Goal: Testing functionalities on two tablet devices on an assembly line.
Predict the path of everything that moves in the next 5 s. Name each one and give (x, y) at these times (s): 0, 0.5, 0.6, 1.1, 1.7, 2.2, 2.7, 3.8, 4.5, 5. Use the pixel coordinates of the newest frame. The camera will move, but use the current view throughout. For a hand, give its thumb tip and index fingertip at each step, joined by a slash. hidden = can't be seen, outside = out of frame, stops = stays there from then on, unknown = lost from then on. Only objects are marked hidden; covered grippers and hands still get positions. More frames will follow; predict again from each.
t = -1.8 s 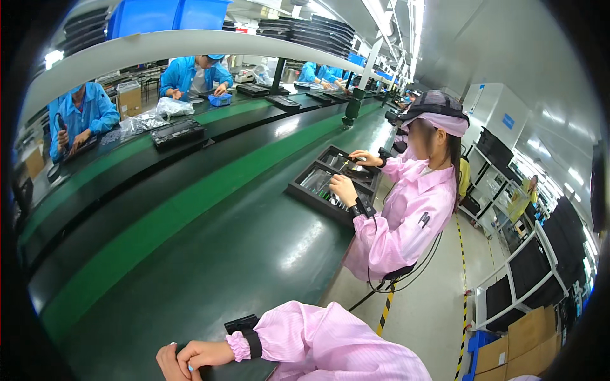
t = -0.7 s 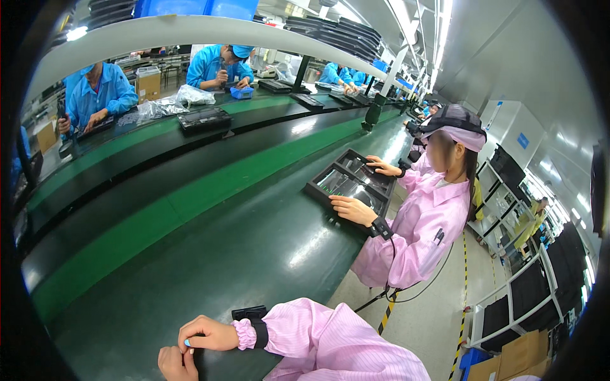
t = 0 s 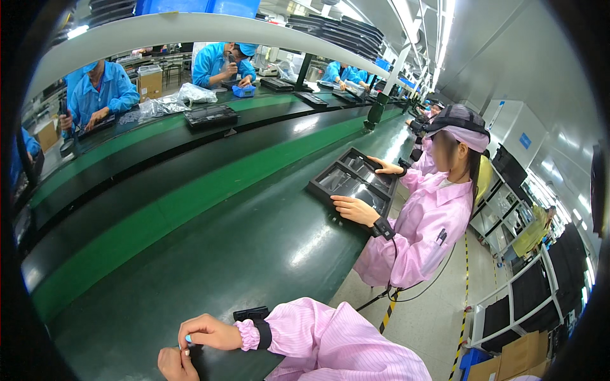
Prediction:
dark gray two-slot foam tray: (354, 185) (354, 185) (354, 185) (354, 185) (354, 185) (354, 185) (354, 185) (354, 185) (354, 185) (277, 221)
black tablet: (347, 191) (347, 191) (347, 191) (347, 191) (347, 191) (347, 191) (347, 191) (347, 191) (347, 191) (258, 240)
black tablet: (367, 170) (367, 170) (367, 170) (367, 170) (367, 170) (367, 170) (367, 170) (367, 170) (367, 170) (302, 204)
left hand: (186, 351)/(184, 355) (188, 348)/(183, 348) (185, 349)/(181, 350) (184, 348)/(181, 348) (190, 351)/(185, 347) (192, 351)/(186, 346) (179, 345)/(179, 348) (186, 336)/(181, 332) (181, 325)/(178, 319) (175, 321)/(173, 321)
right hand: (189, 340)/(188, 348) (186, 343)/(187, 347) (183, 344)/(184, 348) (181, 338)/(183, 342) (184, 343)/(185, 345) (184, 344)/(185, 347) (180, 346)/(180, 347) (184, 328)/(185, 329) (213, 251)/(214, 234) (236, 284)/(246, 275)

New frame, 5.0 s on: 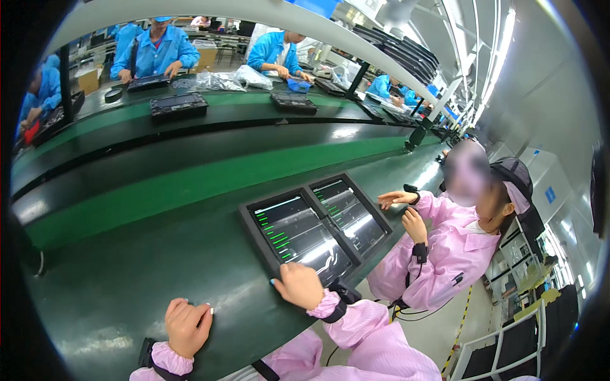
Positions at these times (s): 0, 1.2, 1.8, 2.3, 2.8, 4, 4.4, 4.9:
dark gray two-slot foam tray: (322, 227) (252, 322) (204, 337) stops
black tablet: (297, 240) (208, 344) (161, 353) (161, 353) (161, 353) (161, 353) (161, 353) (175, 374)
black tablet: (349, 215) (290, 303) (246, 316) (246, 316) (246, 316) (247, 312) (255, 316) (255, 328)
left hand: (207, 310)/(206, 310) outside/(174, 362) outside/(122, 362) outside/(133, 361) outside/(209, 364) (234, 380)/outside outside (139, 331)/(135, 318)
right hand: (274, 281)/(286, 275) (345, 291)/(351, 279) (254, 352)/(249, 331) (288, 323)/(289, 309) (281, 332)/(292, 309) (295, 308)/(285, 301) (303, 306)/(291, 299) (306, 299)/(304, 298)

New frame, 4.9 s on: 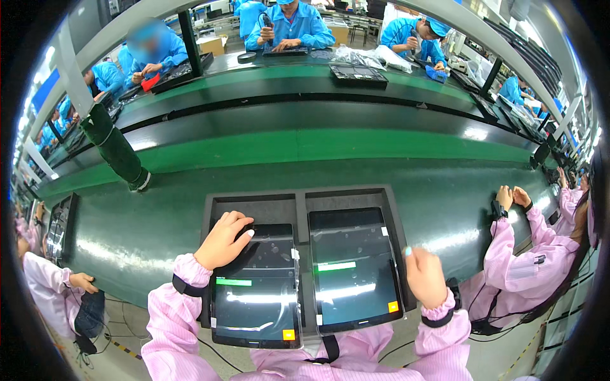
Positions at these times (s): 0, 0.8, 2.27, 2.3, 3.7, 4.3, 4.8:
left hand: (250, 233)/(251, 223) (254, 233)/(255, 225) (276, 237)/(280, 225) (275, 237)/(280, 225) (243, 346)/(220, 310) (246, 347)/(222, 305) (271, 347)/(256, 316)
right hand: (410, 255)/(408, 257) (333, 218)/(329, 209) (365, 207)/(358, 207) (365, 206)/(358, 206) (360, 333)/(370, 318) (335, 340)/(346, 308) (365, 332)/(379, 302)

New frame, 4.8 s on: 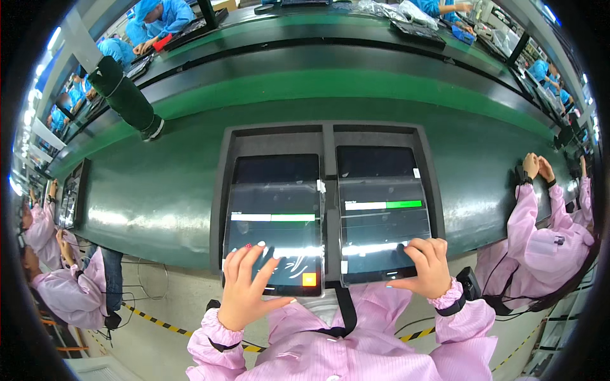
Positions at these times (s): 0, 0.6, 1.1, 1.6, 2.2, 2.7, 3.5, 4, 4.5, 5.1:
left hand: (289, 297)/(275, 260) (301, 290)/(276, 253) (300, 287)/(277, 250) (258, 291)/(226, 248) (264, 297)/(220, 243) (264, 296)/(221, 244) (254, 295)/(223, 262) (253, 295)/(224, 268) (225, 235)/(208, 204) (216, 233)/(198, 203)
right hand: (389, 284)/(406, 251) (394, 282)/(411, 248) (395, 280)/(412, 246) (380, 282)/(394, 253) (360, 288)/(371, 256) (360, 286)/(369, 256) (360, 286)/(368, 256) (363, 301)/(369, 276) (438, 206)/(442, 186) (432, 227)/(436, 207)

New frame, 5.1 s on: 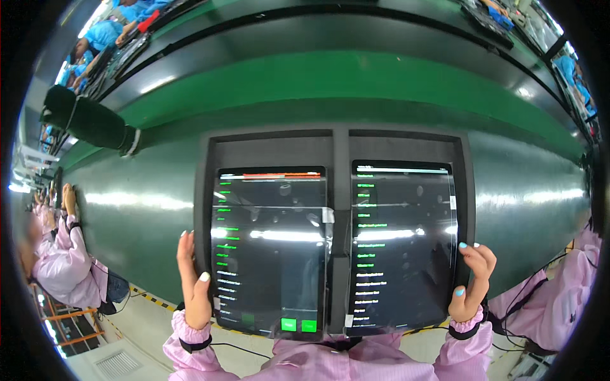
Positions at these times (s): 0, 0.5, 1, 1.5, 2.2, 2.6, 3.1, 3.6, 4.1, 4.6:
left hand: (207, 274)/(185, 232) (197, 277)/(174, 242) (189, 273)/(169, 241) (153, 260)/(146, 238) (181, 265)/(171, 241) (235, 303)/(200, 244) (226, 281)/(203, 234) (225, 286)/(206, 235) (229, 294)/(203, 237) (184, 261)/(164, 228)
right hand: (455, 286)/(466, 257) (452, 309)/(446, 294) (475, 289)/(463, 271) (462, 291)/(464, 287) (452, 264)/(461, 280) (464, 246)/(468, 261) (455, 271)/(459, 279) (388, 322)/(385, 318) (410, 317)/(409, 313) (426, 313)/(425, 308)

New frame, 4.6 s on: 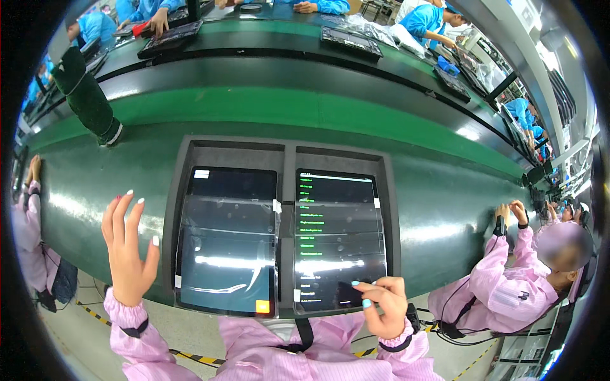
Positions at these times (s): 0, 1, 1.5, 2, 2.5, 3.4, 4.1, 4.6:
dark gray two-slot foam tray: (287, 227) (287, 227) (287, 227) (206, 231) (115, 242) (73, 203) stops
black tablet: (228, 240) (228, 240) (228, 240) (152, 244) (85, 247) (58, 201) stops
black tablet: (338, 241) (338, 241) (338, 241) (261, 242) (156, 252) (88, 211) stops
left hand: (147, 241)/(137, 202) (268, 180)/(273, 169) (265, 176)/(269, 153) (289, 360)/(290, 355) (233, 301)/(238, 295) (177, 191)/(178, 187) (275, 218)/(270, 219) (286, 239)/(281, 232)
right hand: (367, 303)/(364, 296) (363, 181)/(362, 174) (377, 170)/(380, 161) (324, 211)/(334, 225) (295, 216)/(288, 213) (355, 191)/(348, 197) (312, 211)/(324, 216) (299, 249)/(304, 243)

